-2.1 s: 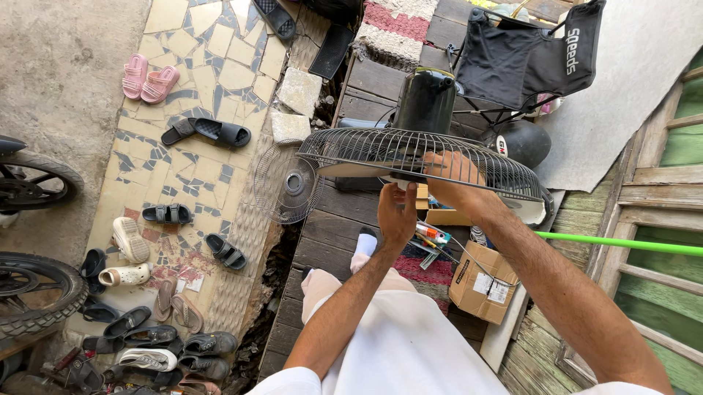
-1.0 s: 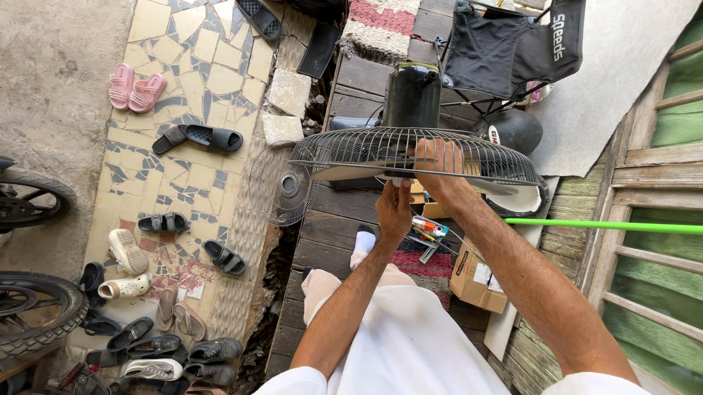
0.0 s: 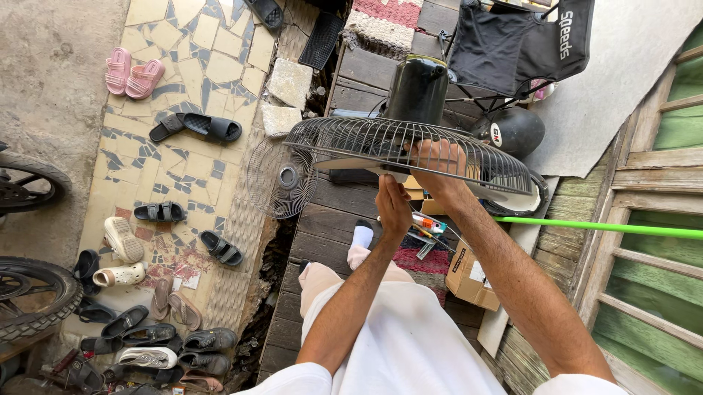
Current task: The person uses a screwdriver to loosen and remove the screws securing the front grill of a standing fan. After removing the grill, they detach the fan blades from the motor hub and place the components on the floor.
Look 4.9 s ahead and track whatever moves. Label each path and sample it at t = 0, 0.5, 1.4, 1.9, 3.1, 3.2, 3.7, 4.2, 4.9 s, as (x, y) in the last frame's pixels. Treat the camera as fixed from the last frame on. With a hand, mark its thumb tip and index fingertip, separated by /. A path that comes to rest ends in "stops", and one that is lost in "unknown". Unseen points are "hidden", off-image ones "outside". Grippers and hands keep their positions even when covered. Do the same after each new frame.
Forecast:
left hand: (393, 176)/(400, 185) (387, 175)/(409, 169) (382, 172)/(407, 192) (380, 180)/(408, 172) (384, 176)/(406, 185) (390, 175)/(401, 181) (397, 177)/(403, 179) (395, 174)/(399, 177) (400, 173)/(392, 174)
right hand: (411, 146)/(425, 156) (410, 149)/(425, 163) (409, 149)/(423, 162) (411, 153)/(423, 169) (415, 151)/(430, 165) (416, 149)/(430, 164) (422, 145)/(436, 151) stops

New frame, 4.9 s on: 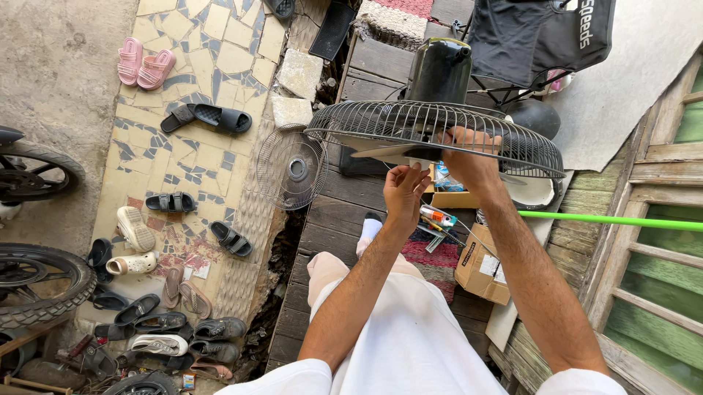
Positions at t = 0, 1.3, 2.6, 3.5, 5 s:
right hand: (442, 137)/(451, 145) (422, 172)/(421, 173) (432, 170)/(430, 168) (429, 177)/(425, 166) (431, 168)/(414, 175)

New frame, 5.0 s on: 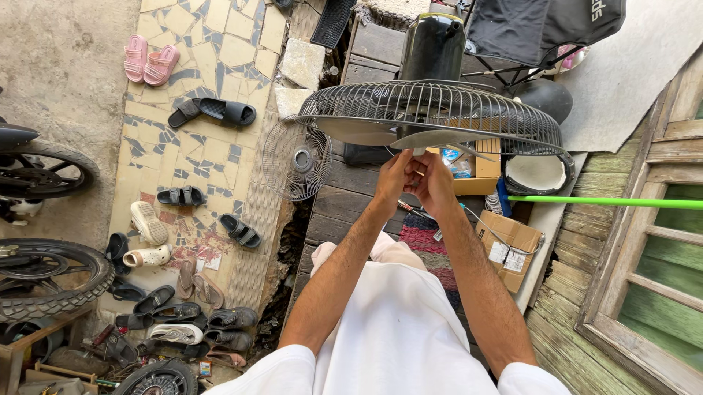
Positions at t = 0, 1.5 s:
left hand: (408, 151)/(418, 157) (400, 146)/(398, 152)
right hand: (428, 153)/(410, 161) (412, 154)/(407, 156)

